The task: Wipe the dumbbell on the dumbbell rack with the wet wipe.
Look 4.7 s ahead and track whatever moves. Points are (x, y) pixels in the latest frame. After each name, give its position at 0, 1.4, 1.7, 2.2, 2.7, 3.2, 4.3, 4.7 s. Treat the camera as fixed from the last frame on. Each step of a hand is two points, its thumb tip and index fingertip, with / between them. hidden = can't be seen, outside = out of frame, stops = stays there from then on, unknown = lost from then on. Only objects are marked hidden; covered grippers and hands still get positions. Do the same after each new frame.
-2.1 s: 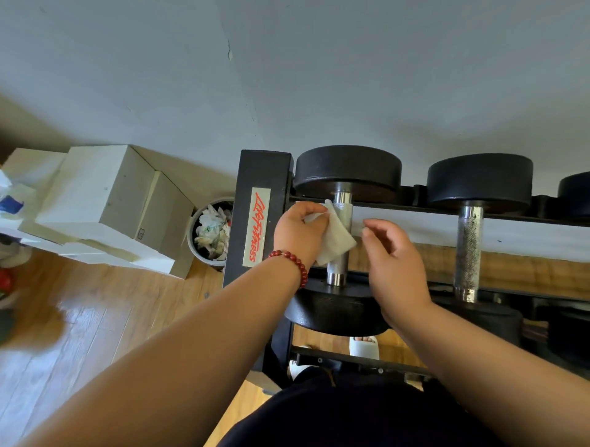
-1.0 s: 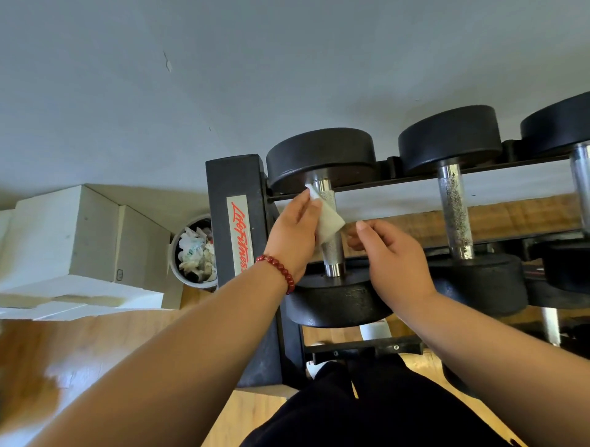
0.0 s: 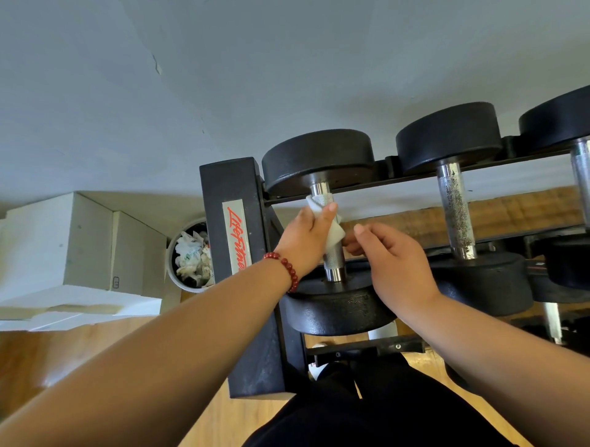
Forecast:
left hand: (333, 200)/(327, 220) (335, 187)/(324, 210) (335, 187)/(329, 210) (315, 202)/(318, 193) (314, 179)/(321, 193) (326, 182)/(332, 194) (335, 188)/(334, 201) (339, 198)/(337, 209)
right hand: (359, 226)/(344, 242) (358, 226)/(344, 239) (357, 228)/(344, 242) (358, 227)/(347, 242) (361, 226)/(346, 242) (360, 226)/(348, 246) (360, 228)/(347, 247) (359, 258)/(347, 272)

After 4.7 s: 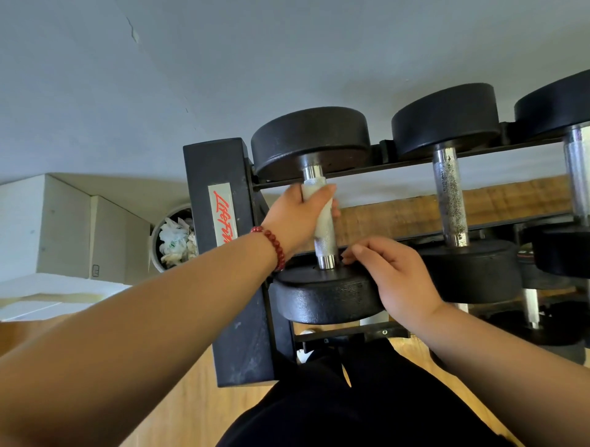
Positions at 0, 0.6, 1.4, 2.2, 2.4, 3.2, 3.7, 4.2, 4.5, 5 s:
white wet wipe: (319, 205) (320, 209) (320, 250) (314, 251) (299, 239) (298, 145) (320, 119) (339, 134) (349, 137) (358, 140)
left hand: (332, 182)/(330, 195) (337, 193)/(339, 208) (346, 258)/(338, 256) (342, 249)/(332, 257) (320, 229)/(319, 222) (320, 149)/(289, 101) (334, 129)/(303, 75) (343, 148)/(324, 101) (343, 151)/(329, 111) (383, 141)/(383, 100)
right hand: (353, 245)/(340, 260) (353, 249)/(342, 264) (350, 247)/(346, 267) (354, 245)/(347, 264) (351, 247)/(349, 264) (338, 233)/(340, 257) stops

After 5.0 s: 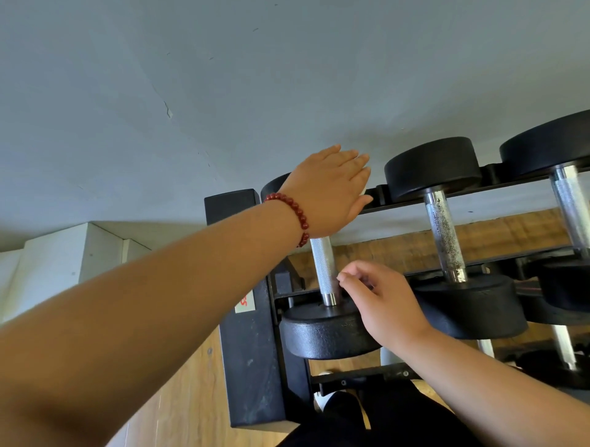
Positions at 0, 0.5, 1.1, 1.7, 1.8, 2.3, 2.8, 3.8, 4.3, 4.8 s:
white wet wipe: (350, 190) (357, 193) (315, 182) (280, 187) (284, 189) (275, 191) (273, 195) (326, 307) (347, 323) (334, 305)
left hand: (370, 191)/(369, 156) (349, 198)/(345, 169) (321, 189)/(295, 156) (287, 174)/(256, 165) (300, 182)/(259, 169) (286, 177)/(272, 184) (284, 188)/(257, 176) (327, 304)/(312, 270) (356, 337)/(323, 289) (341, 310)/(309, 276)
right hand: (341, 273)/(351, 295) (340, 272)/(350, 296) (341, 271)/(341, 291) (343, 272)/(347, 291) (343, 272)/(344, 292) (343, 273)/(345, 292) (344, 274)/(340, 289) (366, 303)/(352, 310) stops

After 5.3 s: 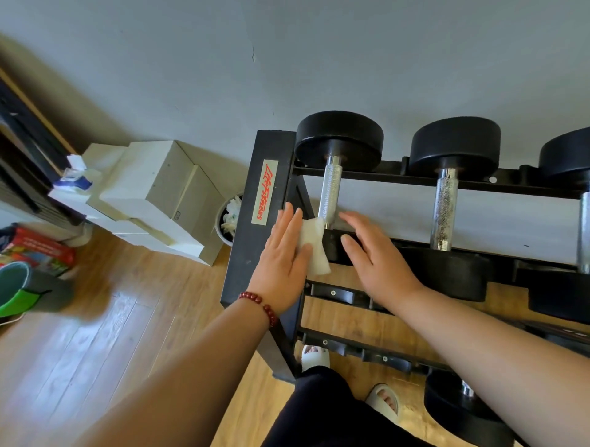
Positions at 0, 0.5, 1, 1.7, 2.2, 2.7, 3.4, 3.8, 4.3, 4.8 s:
white wet wipe: (313, 245) (300, 248) (296, 245) (318, 242) (332, 223) (336, 226) (339, 231) (342, 245) (342, 249) (356, 260)
left hand: (307, 241)/(299, 206) (283, 232)/(292, 212) (279, 229)/(293, 212) (289, 234)/(302, 216) (294, 232)/(308, 212) (305, 228)/(318, 209) (312, 228)/(324, 213) (313, 228)/(324, 213) (313, 231)/(323, 213) (320, 271)/(332, 240)
right hand: (341, 234)/(334, 214) (303, 265)/(314, 246) (300, 259)/(305, 230) (312, 261)/(325, 231) (330, 234)/(347, 208) (327, 239)/(349, 209) (338, 244)/(350, 219) (318, 250)/(356, 221) (319, 263)/(356, 219) (368, 308)/(361, 256)

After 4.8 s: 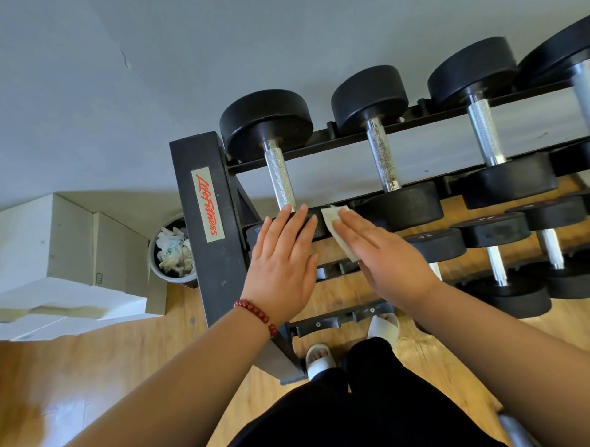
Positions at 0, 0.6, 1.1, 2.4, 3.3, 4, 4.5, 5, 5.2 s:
white wet wipe: (336, 228) (385, 225) (434, 176) (375, 138) (383, 149) (380, 147) (380, 149) (377, 149) (378, 140)
left hand: (314, 250)/(311, 216) (354, 237)/(354, 210) (389, 202)/(379, 182) (374, 180)/(359, 170) (374, 180)/(360, 170) (375, 180)/(363, 169) (376, 182)/(364, 171) (378, 179)/(361, 170) (380, 165)/(358, 163)
right hand: (363, 265)/(340, 220) (415, 242)/(395, 210) (461, 181)/(442, 156) (402, 151)/(371, 135) (383, 140)/(392, 134) (370, 138)/(369, 148) (377, 121)/(368, 143) (376, 136)/(372, 139) (370, 124)/(371, 132)

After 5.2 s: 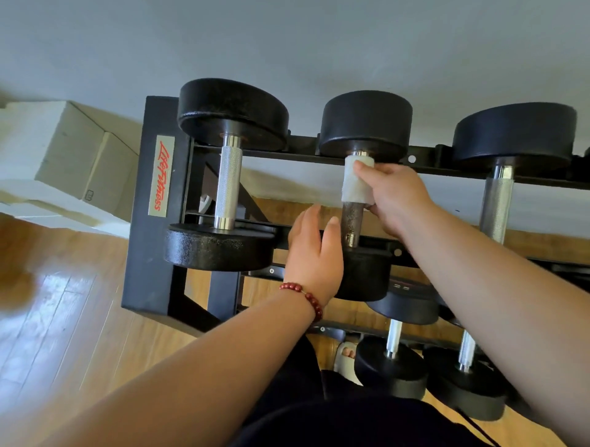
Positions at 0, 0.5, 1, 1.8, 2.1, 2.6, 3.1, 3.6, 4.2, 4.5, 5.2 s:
white wet wipe: (357, 181) (359, 180) (358, 198) (358, 199) (359, 190) (358, 201) (360, 193) (358, 195) (354, 201) (360, 199) (361, 210)
left hand: (331, 216)/(318, 199) (331, 210)/(316, 194) (329, 210)/(315, 192) (343, 222)/(333, 202) (342, 224)/(337, 204) (341, 226)/(337, 206) (341, 225)/(337, 206) (340, 225)/(336, 206) stops
right hand: (351, 159)/(355, 167) (352, 163)/(358, 172) (351, 179)/(354, 184) (349, 180)/(356, 185) (349, 176)/(356, 179) (348, 188)/(354, 186) (349, 180)/(356, 180) (352, 181)/(354, 178) (349, 182)/(347, 187) (353, 179)/(352, 190) (345, 203)/(347, 204)

